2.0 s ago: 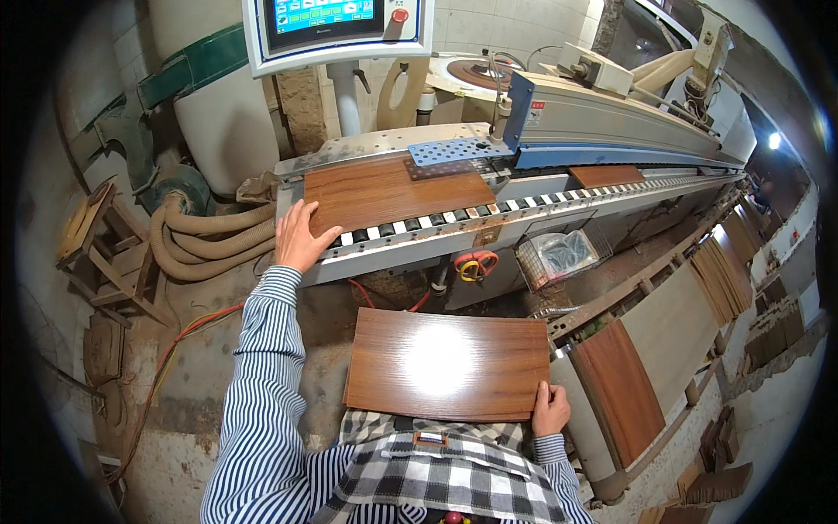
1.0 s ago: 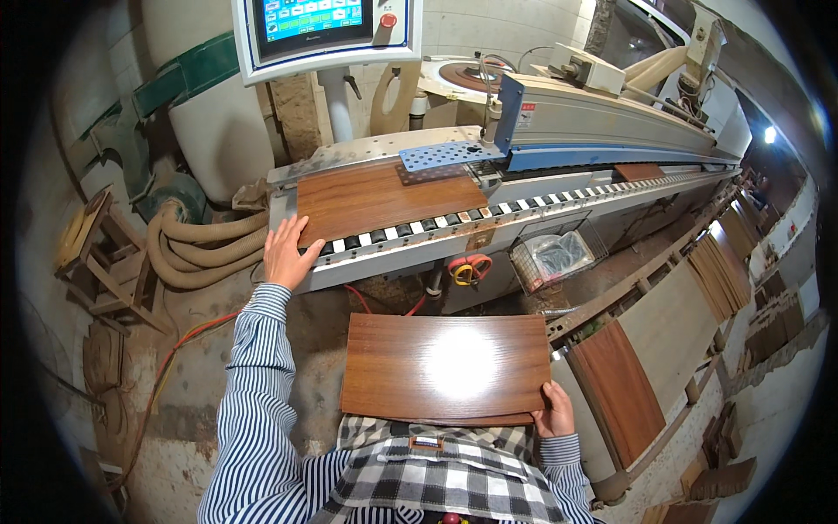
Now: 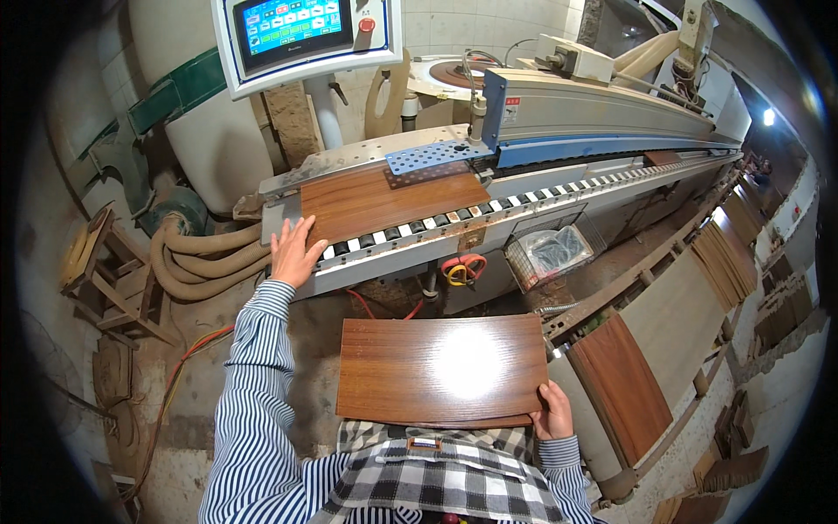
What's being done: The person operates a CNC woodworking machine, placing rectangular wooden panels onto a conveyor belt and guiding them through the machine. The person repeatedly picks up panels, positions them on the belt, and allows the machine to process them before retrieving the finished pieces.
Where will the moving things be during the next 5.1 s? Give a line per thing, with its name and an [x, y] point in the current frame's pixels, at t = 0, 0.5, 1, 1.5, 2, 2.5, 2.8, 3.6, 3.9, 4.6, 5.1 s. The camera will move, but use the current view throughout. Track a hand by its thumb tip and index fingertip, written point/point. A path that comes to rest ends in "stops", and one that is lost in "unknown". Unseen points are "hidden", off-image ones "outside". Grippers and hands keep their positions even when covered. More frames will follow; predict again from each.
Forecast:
brown wood-grain panel: [392, 200] [418, 194] [675, 154] stops
brown wood-grain panel: [443, 368] [444, 367] [455, 344] [382, 247] [365, 204] [372, 205] [371, 203] [372, 204] [373, 203] [389, 200] [434, 193]
brown wood-grain panel: hidden hidden [424, 375] [424, 375] [424, 375] [438, 377] [439, 375] stops
left hand: [324, 244]/[310, 218] [362, 231]/[345, 206] [352, 243]/[343, 217] [306, 292]/[293, 260] [319, 250]/[296, 234] [326, 246]/[300, 220] [327, 246]/[299, 220] [305, 252]/[295, 229] [305, 251]/[293, 229] [324, 245]/[310, 220] [381, 227]/[363, 203]
right hand: [544, 387]/[534, 377] [542, 388]/[538, 374] [561, 383]/[552, 364] [494, 279]/[482, 263] [546, 386]/[547, 375] [538, 400]/[543, 400] [548, 392]/[552, 397] [543, 392]/[535, 386] [543, 393]/[536, 388] [542, 393]/[535, 387] [544, 397]/[539, 381]

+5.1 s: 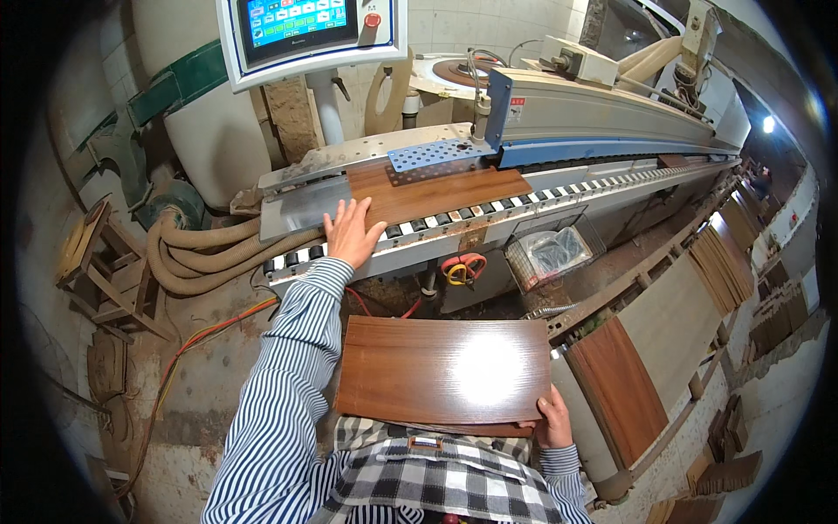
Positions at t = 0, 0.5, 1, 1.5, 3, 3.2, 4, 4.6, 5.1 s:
brown wood-grain panel: [436, 191] [652, 166] stops
brown wood-grain panel: [444, 371] [438, 307] [369, 230] [373, 200] [374, 200] [376, 200] [383, 199] [436, 191] [491, 186]
brown wood-grain panel: hidden [411, 391] [411, 391] [411, 391] [430, 377] [435, 376] [448, 375] [450, 374] [444, 354]
left hand: [382, 225]/[364, 199] [339, 281]/[328, 240] [306, 275]/[293, 245] [325, 241]/[304, 220] [303, 247]/[289, 222] [303, 246]/[289, 222] [312, 244]/[297, 217] [382, 223]/[363, 197] [350, 255]/[339, 220]
right hand: [542, 398]/[537, 381] [550, 365]/[545, 341] [503, 284]/[490, 270] [526, 405]/[545, 390] [538, 392]/[530, 387] [537, 393]/[530, 387] [536, 394]/[527, 388] [538, 400]/[534, 382] [556, 386]/[551, 362]

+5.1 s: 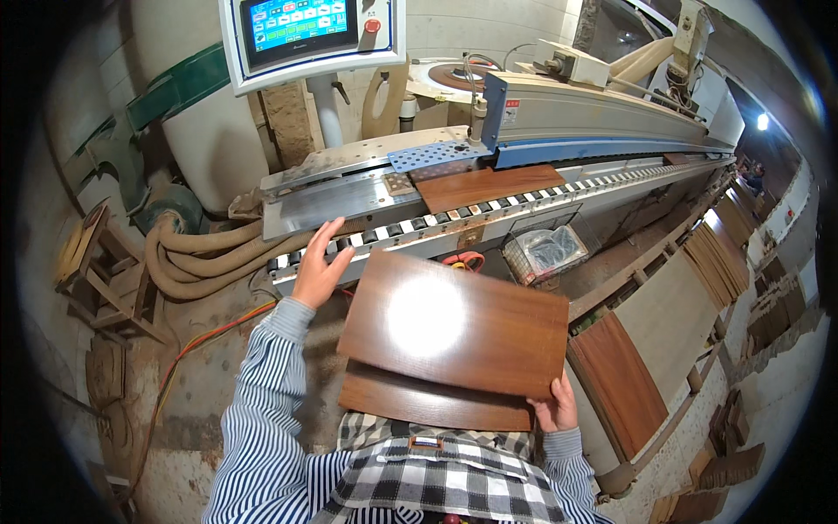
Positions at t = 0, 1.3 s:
brown wood-grain panel: [454, 325] [374, 202]
left hand: [353, 254]/[341, 221] [318, 242]/[293, 222]
right hand: [556, 378]/[550, 356] [526, 394]/[537, 388]

